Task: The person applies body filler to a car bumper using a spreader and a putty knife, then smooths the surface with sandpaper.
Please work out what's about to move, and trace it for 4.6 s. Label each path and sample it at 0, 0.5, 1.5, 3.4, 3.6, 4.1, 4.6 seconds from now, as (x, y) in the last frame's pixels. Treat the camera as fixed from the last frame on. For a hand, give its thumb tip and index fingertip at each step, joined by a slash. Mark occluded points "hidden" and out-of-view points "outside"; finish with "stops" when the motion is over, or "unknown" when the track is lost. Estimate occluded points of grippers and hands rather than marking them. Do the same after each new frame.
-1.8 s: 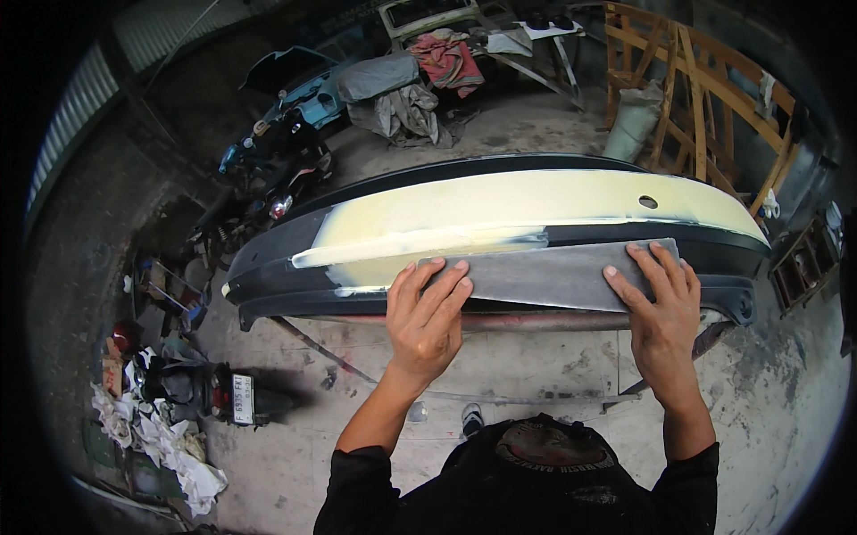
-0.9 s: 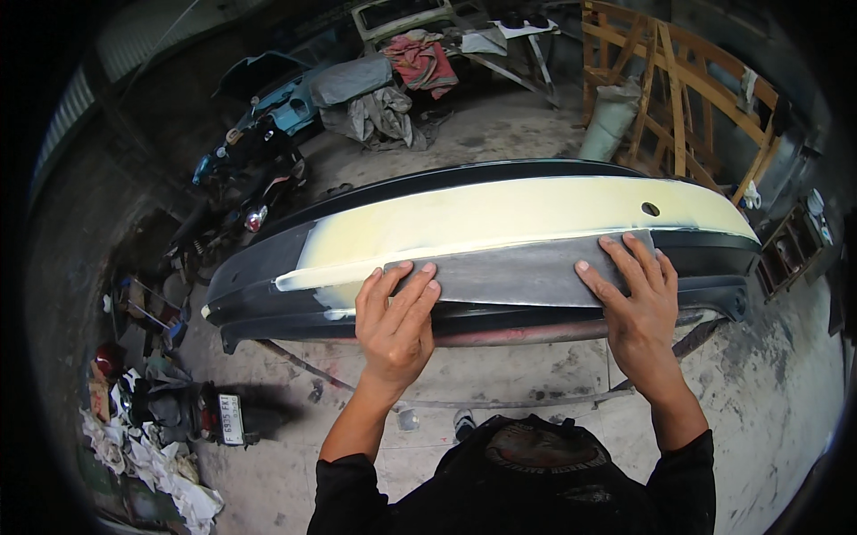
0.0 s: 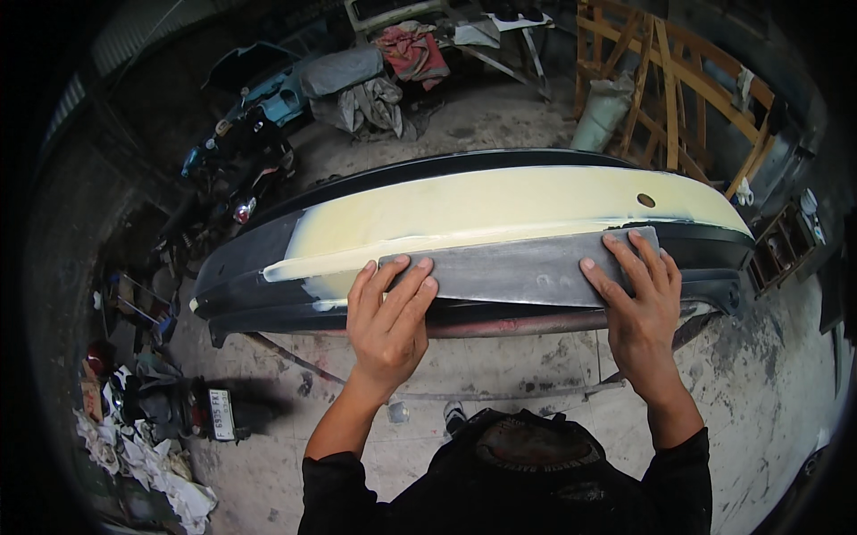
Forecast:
long tapered grey spreader: (520, 270) (513, 276) (509, 280) (501, 268) (501, 263) (498, 261) (501, 281)
left hand: (414, 298)/(430, 282) (412, 300)/(427, 284) (405, 304)/(425, 290) (397, 294)/(412, 279) (397, 289)/(411, 274) (396, 286)/(412, 270) (403, 307)/(418, 295)
right hand: (616, 295)/(590, 266) (613, 296)/(584, 268) (605, 301)/(577, 273) (602, 294)/(573, 264) (602, 289)/(572, 257) (601, 288)/(568, 255) (595, 304)/(568, 278)

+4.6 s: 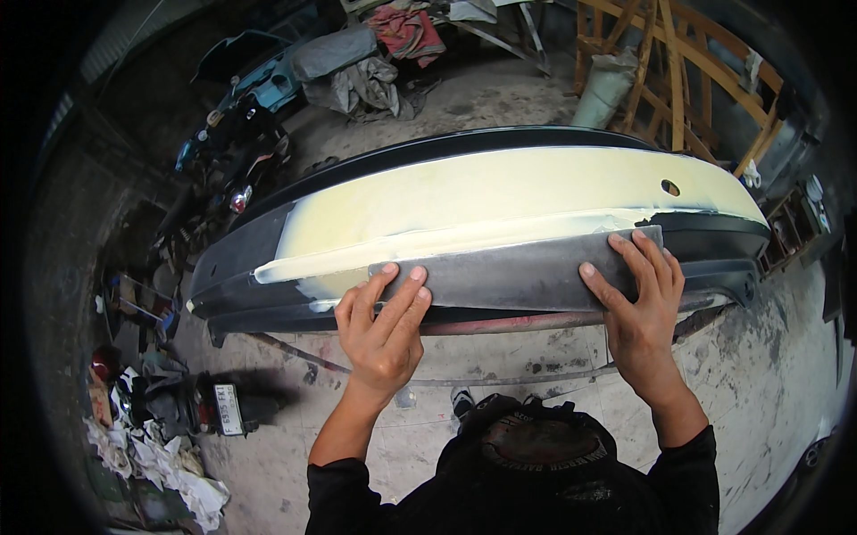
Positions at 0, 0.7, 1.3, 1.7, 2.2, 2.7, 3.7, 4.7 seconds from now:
long tapered grey spreader: (516, 274) (509, 255) (512, 258) (520, 280) (540, 304) (752, 273) (280, 440) (289, 472)
left hand: (407, 304)/(423, 292) (397, 283)/(413, 266) (398, 288)/(413, 273) (402, 309)/(416, 301) (398, 339)/(410, 329) (434, 421)/(433, 404) (254, 485)/(261, 468) (287, 481)/(295, 482)
right hand: (616, 299)/(588, 271) (626, 283)/(592, 248) (622, 287)/(587, 254) (612, 311)/(585, 281) (638, 333)/(619, 299) (666, 326)/(665, 287) (279, 466)/(290, 473) (375, 428)/(378, 430)

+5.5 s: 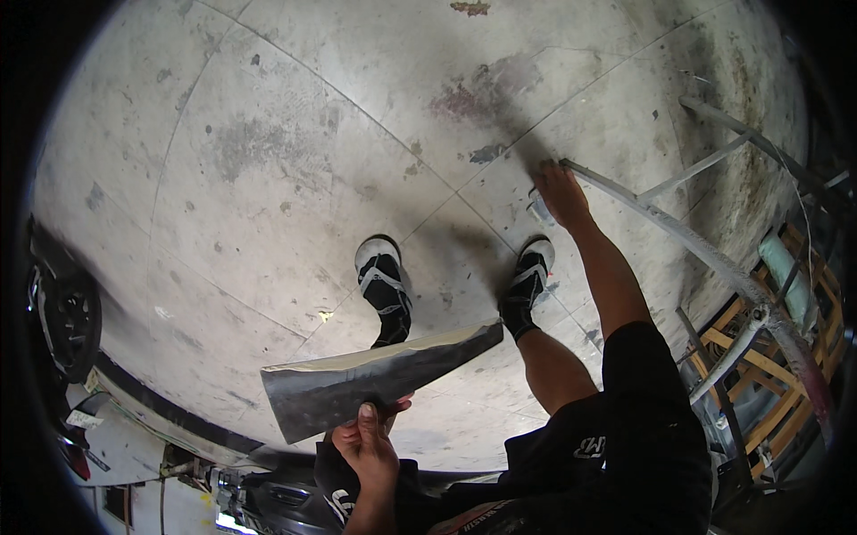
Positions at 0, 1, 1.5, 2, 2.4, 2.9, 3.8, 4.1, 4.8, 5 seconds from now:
long tapered grey spreader: (375, 381) (353, 444) hidden hidden hidden hidden hidden hidden hidden hidden
square bare-metal putty knife: (540, 209) (556, 426) hidden hidden hidden hidden hidden hidden hidden hidden
filler-coated putty knife: hidden (585, 358) hidden hidden hidden hidden hidden hidden outside outside
left hand: (362, 407)/(378, 403) (349, 468)/(369, 446) unknown
right hand: (545, 190)/(541, 178) (604, 437)/(605, 390) unknown

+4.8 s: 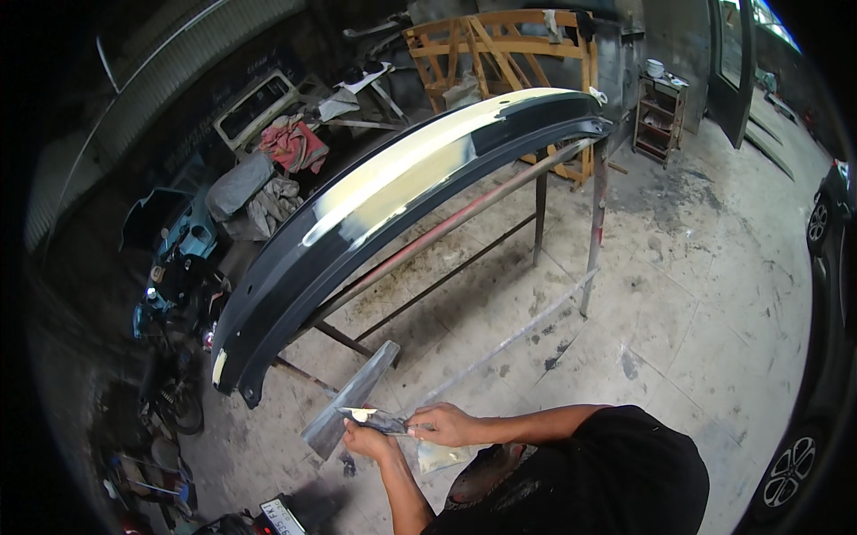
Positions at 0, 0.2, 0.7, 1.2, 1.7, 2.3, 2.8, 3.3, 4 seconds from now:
long tapered grey spreader: (348, 400) (353, 395) (340, 419) (408, 425) (396, 441) (381, 460) (371, 457) (392, 429) (448, 363)
square bare-metal putty knife: (376, 420) (388, 409) (445, 350) (406, 362) (369, 399) (382, 403) (375, 396) (394, 365) (445, 291)
filler-coated putty knife: (439, 455) (451, 442) (498, 388) (468, 396) (435, 432) (424, 368) (410, 389) (439, 349) (523, 251)
left hand: (346, 417)/(359, 412) (350, 413)/(365, 415) (328, 428)/(320, 425) (386, 411)/(396, 408) (378, 414)/(389, 415) (377, 421)/(387, 410) (368, 415)/(383, 402) (389, 383)/(396, 368) (448, 311)/(445, 314)
right hand: (413, 432)/(409, 426) (427, 415)/(426, 413) (478, 357)/(476, 361) (443, 369)/(438, 375) (405, 403)/(403, 411) (437, 376)/(432, 361) (423, 402)/(405, 387) (454, 356)/(437, 341) (537, 252)/(530, 254)

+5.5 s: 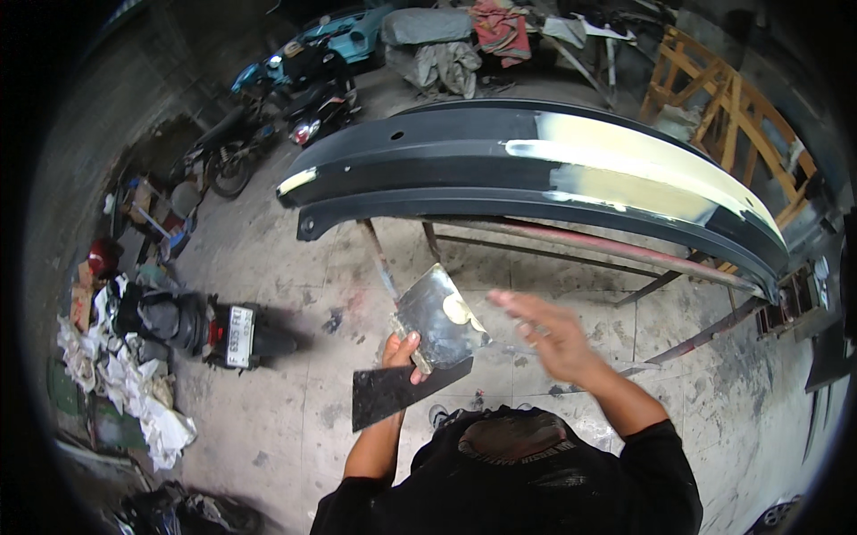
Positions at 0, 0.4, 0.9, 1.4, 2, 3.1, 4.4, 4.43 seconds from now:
long tapered grey spreader: (406, 389) (375, 391) (388, 363) (445, 336) hidden hidden hidden hidden
square bare-metal putty knife: (439, 317) (394, 322) (426, 305) (517, 312) (512, 316) (532, 320) (541, 315) (543, 314)
filler-coated putty knife: (506, 325) (511, 313) (581, 248) (506, 164) (537, 157) (641, 178) (714, 198) (719, 204)
left hand: (415, 335)/(428, 321) (380, 334)/(393, 322) (407, 316)/(420, 307) (499, 314)/(507, 306) (502, 313)/(515, 311) (517, 320)/(528, 316) (527, 315)/(537, 310) (528, 312)/(538, 308)
right hand: (516, 332)/(499, 299) (513, 325)/(496, 302) (605, 279)/(597, 253) (522, 203)/(511, 172) (546, 195)/(542, 164) (655, 214)/(649, 182) (723, 237)/(723, 204) (726, 243)/(729, 212)

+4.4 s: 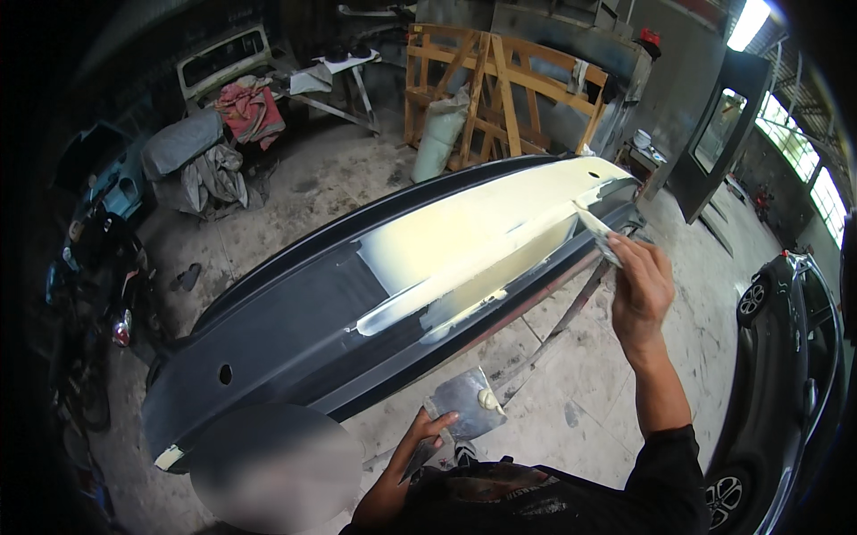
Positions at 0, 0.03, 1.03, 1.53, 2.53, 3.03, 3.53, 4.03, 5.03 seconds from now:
long tapered grey spreader: hidden hidden (446, 432) (434, 443) (434, 456) (455, 455) (418, 497) outside outside
square bare-metal putty knife: (466, 404) (468, 403) (500, 395) (462, 396) (452, 406) (440, 414) (432, 439) outside outside
filler-coated putty knife: (599, 233) (606, 235) (558, 397) (561, 343) (627, 210) (613, 280) (574, 343) (394, 486) (207, 512)
left hand: (456, 415)/(458, 401) (456, 413)/(458, 399) (488, 399)/(501, 396) (448, 404)/(458, 394) (439, 416)/(444, 406) (428, 424)/(436, 417) (420, 456)/(420, 442) outside outside
right hand: (621, 262)/(615, 238) (627, 267)/(625, 243) (573, 383)/(570, 362) (580, 340)/(581, 322) (645, 207)/(645, 196) (624, 287)/(626, 278) (587, 345)/(585, 339) (407, 487)/(393, 472) (218, 521)/(207, 508)

